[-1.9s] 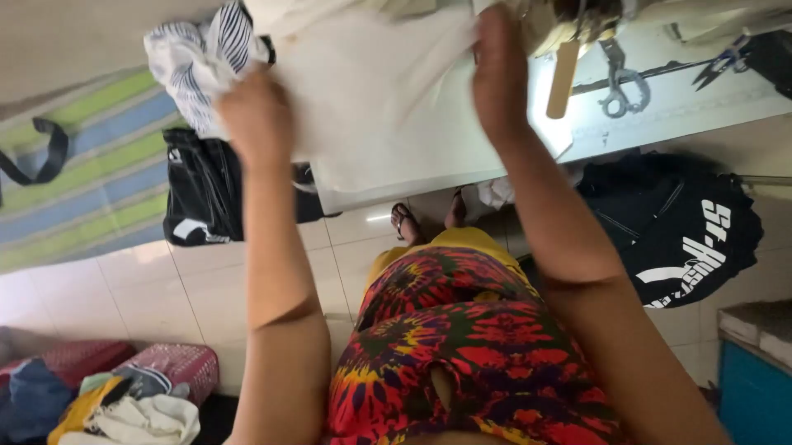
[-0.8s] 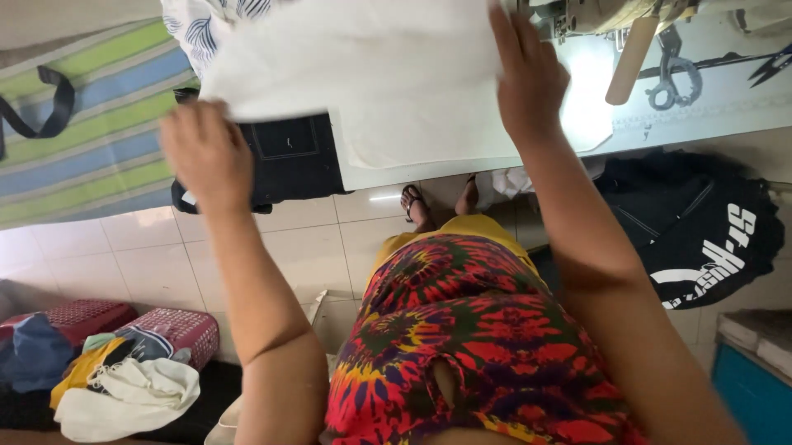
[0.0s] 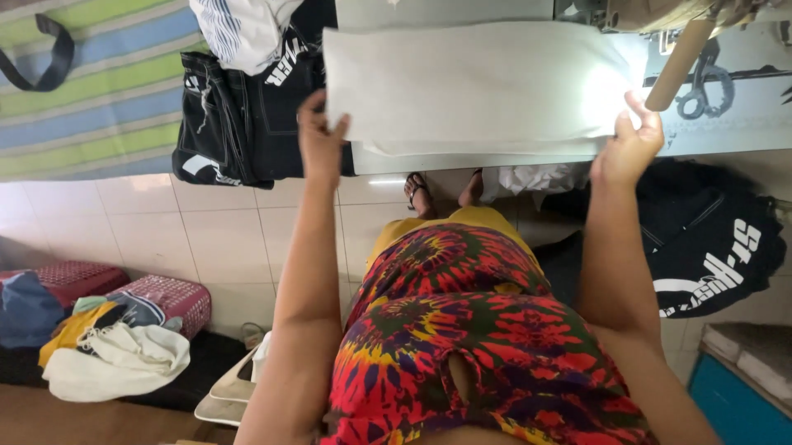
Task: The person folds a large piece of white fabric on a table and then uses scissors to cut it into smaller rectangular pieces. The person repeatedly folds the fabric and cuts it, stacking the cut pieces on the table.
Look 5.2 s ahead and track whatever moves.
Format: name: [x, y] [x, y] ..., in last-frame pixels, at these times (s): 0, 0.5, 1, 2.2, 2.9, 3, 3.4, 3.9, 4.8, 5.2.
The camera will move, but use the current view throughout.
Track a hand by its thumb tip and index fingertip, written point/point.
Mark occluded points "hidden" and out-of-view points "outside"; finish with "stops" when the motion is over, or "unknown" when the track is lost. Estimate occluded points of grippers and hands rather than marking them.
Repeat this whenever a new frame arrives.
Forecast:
white fabric piece: [476, 84] [495, 95] [500, 100] [496, 99] [505, 93] [505, 99] [550, 92] stops
white fabric piece: hidden hidden hidden hidden hidden hidden outside outside [449, 117] [433, 118]
left hand: [348, 118]/[324, 94] [372, 135]/[375, 120] [372, 139]/[375, 122] [368, 138]/[358, 143] [444, 103]/[442, 69] [442, 100]/[438, 63] outside outside [499, 146]/[489, 127] [353, 106]/[352, 87]
right hand: [621, 113]/[630, 94] [599, 124]/[643, 96] [599, 138]/[637, 115] [601, 138]/[644, 104] [477, 123]/[470, 93] [542, 99]/[536, 102] [645, 93]/[670, 69] [633, 88]/[662, 65] [495, 119]/[495, 102] [497, 122]/[511, 89]

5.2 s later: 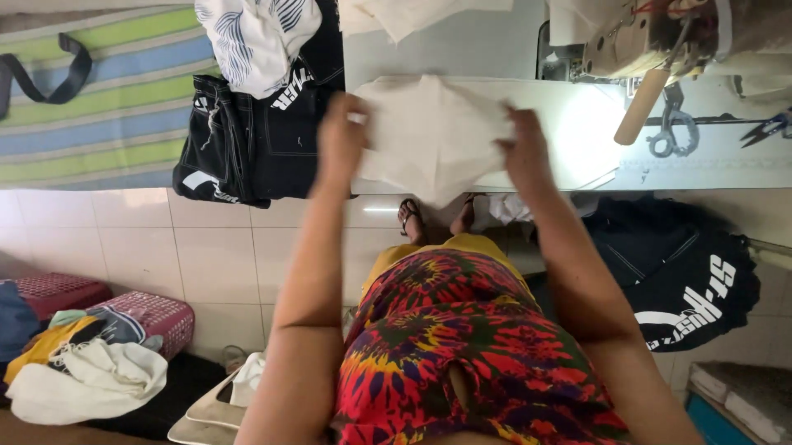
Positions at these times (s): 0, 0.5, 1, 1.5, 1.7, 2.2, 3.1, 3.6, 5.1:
white fabric piece: [433, 136] [425, 111] [460, 110] [477, 121] [482, 124] [483, 125] [491, 126] [480, 113] [480, 113]
white fabric piece: hidden hidden hidden hidden hidden hidden hidden outside [460, 157]
left hand: [359, 122]/[359, 105] [287, 64]/[285, 71] [350, 85]/[323, 43] [369, 133]/[373, 122] [368, 149]/[371, 118] [371, 161]/[363, 117] [420, 126]/[418, 99] [474, 41]/[483, 17] [426, 139]/[425, 131]
right hand: [492, 143]/[506, 113] [508, 121]/[542, 103] [596, 140]/[590, 129] [592, 158]/[587, 144] [595, 161]/[604, 143] [580, 165]/[609, 143] [581, 152]/[592, 138] [569, 148]/[591, 114] [493, 124]/[492, 126]

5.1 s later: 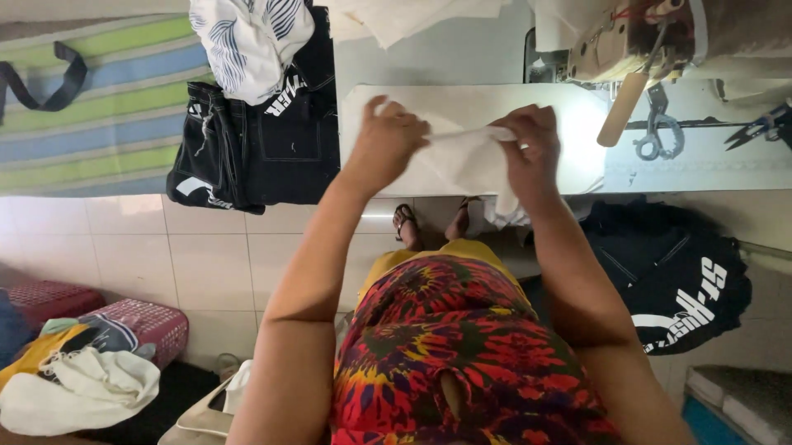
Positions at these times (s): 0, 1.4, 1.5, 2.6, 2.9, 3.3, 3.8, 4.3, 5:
white fabric piece: [460, 161] [442, 111] [455, 130] [470, 141] [469, 140] [472, 139] [477, 138] [477, 138] [465, 136]
large metal scissors: [657, 126] [657, 126] [657, 126] [657, 126] [657, 126] [657, 126] [656, 124] [610, 229] [559, 233]
left hand: [426, 144]/[426, 135] [303, 113]/[304, 119] [325, 120]/[327, 130] [359, 177]/[356, 169] [353, 155]/[357, 144] [424, 139]/[424, 113] [426, 143]/[429, 109] [466, 145]/[483, 115] [513, 167]/[539, 146]
right hand: [493, 127]/[492, 129] [558, 149]/[558, 128] [563, 165]/[577, 148] [555, 182]/[582, 160] [554, 183]/[582, 160] [454, 157]/[462, 133] [639, 141]/[659, 128] [614, 254]/[590, 261] [545, 268]/[548, 281]

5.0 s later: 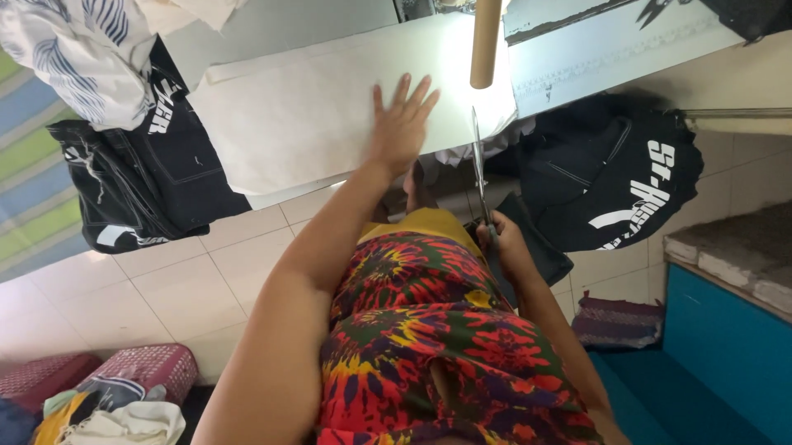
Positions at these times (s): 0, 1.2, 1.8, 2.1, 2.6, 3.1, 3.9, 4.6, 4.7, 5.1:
white fabric piece: [353, 105] [350, 112] [349, 118] [346, 122] [344, 128] [337, 135] [312, 85] [325, 91] [325, 91] [315, 91]
large metal scissors: [481, 183] [472, 171] [470, 164] [470, 163] [468, 158] [468, 161] [402, 200] [482, 144] [446, 150] [384, 142]
left hand: [417, 123]/[438, 91] [447, 138]/[441, 94] [436, 117]/[435, 81] [439, 110]/[441, 72] [437, 127]/[443, 94] [435, 140]/[442, 107] [357, 80]/[370, 40] [248, 158]/[223, 141] [248, 164]/[221, 146] [296, 127]/[285, 95]
right hand: [476, 225]/[485, 234] [457, 199]/[466, 211] [453, 189]/[461, 201] [458, 193]/[464, 204] [454, 182]/[458, 197] [451, 179]/[458, 195] [413, 230]/[426, 225] [467, 182]/[472, 193] [442, 193]/[451, 201] [380, 182]/[392, 186]

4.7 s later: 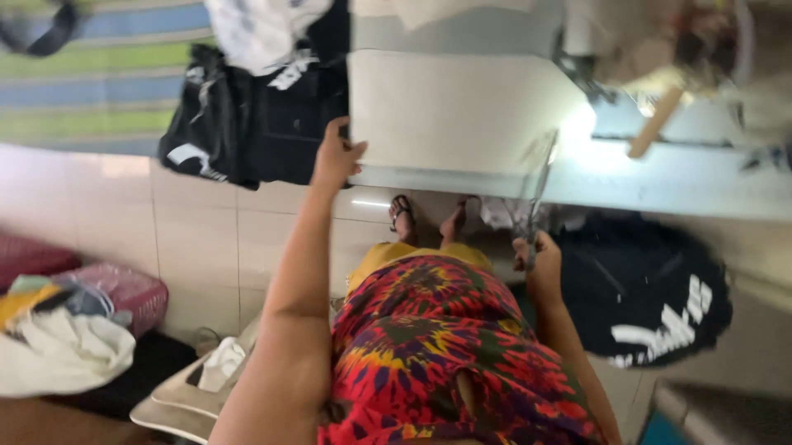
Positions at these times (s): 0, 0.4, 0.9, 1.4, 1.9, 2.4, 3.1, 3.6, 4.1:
white fabric piece: [458, 114] [460, 109] [455, 110] [457, 108] [458, 109] [455, 110] [456, 119] [451, 130] [445, 133]
large metal scissors: [536, 204] [491, 174] [524, 198] [539, 211] [528, 224] [522, 216] stops
left hand: [362, 144]/[347, 121] [425, 131]/[429, 103] [446, 135]/[463, 115] [504, 162]/[528, 154] [485, 158]/[536, 159] [506, 164]/[524, 171] [512, 173]/[517, 138] [506, 176]/[513, 147] [537, 124]/[549, 98]
right hand: [515, 239]/[520, 249] [470, 206]/[477, 214] [500, 223]/[506, 236] [517, 242]/[523, 252] [511, 269]/[517, 275] [502, 248]/[508, 261] [496, 251]/[506, 261] [492, 246]/[502, 256] [496, 251]/[510, 262]

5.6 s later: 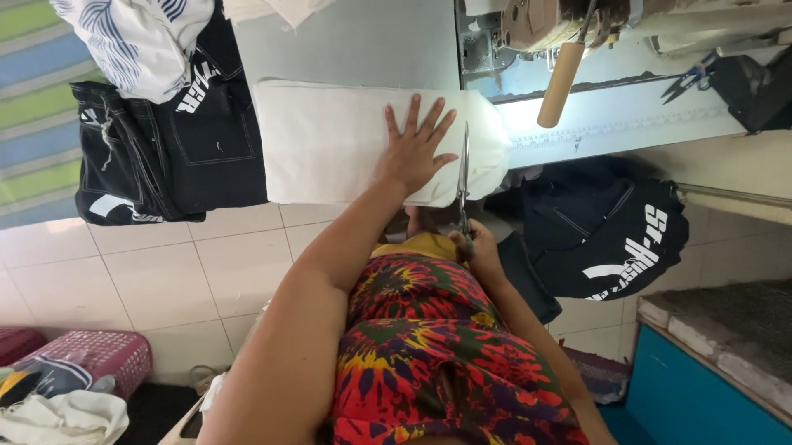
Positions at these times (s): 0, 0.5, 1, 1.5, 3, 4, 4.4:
white fabric piece: [374, 143] [369, 155] [358, 118] [316, 94] hidden hidden hidden
white fabric piece: hidden hidden hidden hidden outside [381, 124] [311, 114]
large metal scissors: [464, 192] [464, 190] [539, 193] [558, 147] [597, 116] stops
left hand: [459, 154]/[454, 113] [457, 172]/[453, 130] [451, 147]/[455, 107] [320, 106]/[310, 91] outside [352, 129]/[355, 111] [154, 147]/[170, 153]
right hand: [445, 230]/[458, 239] [447, 228]/[456, 238] [505, 217]/[505, 230] [526, 167]/[549, 173] [542, 105]/[552, 87] [364, 129]/[369, 104] [480, 114]/[470, 115]

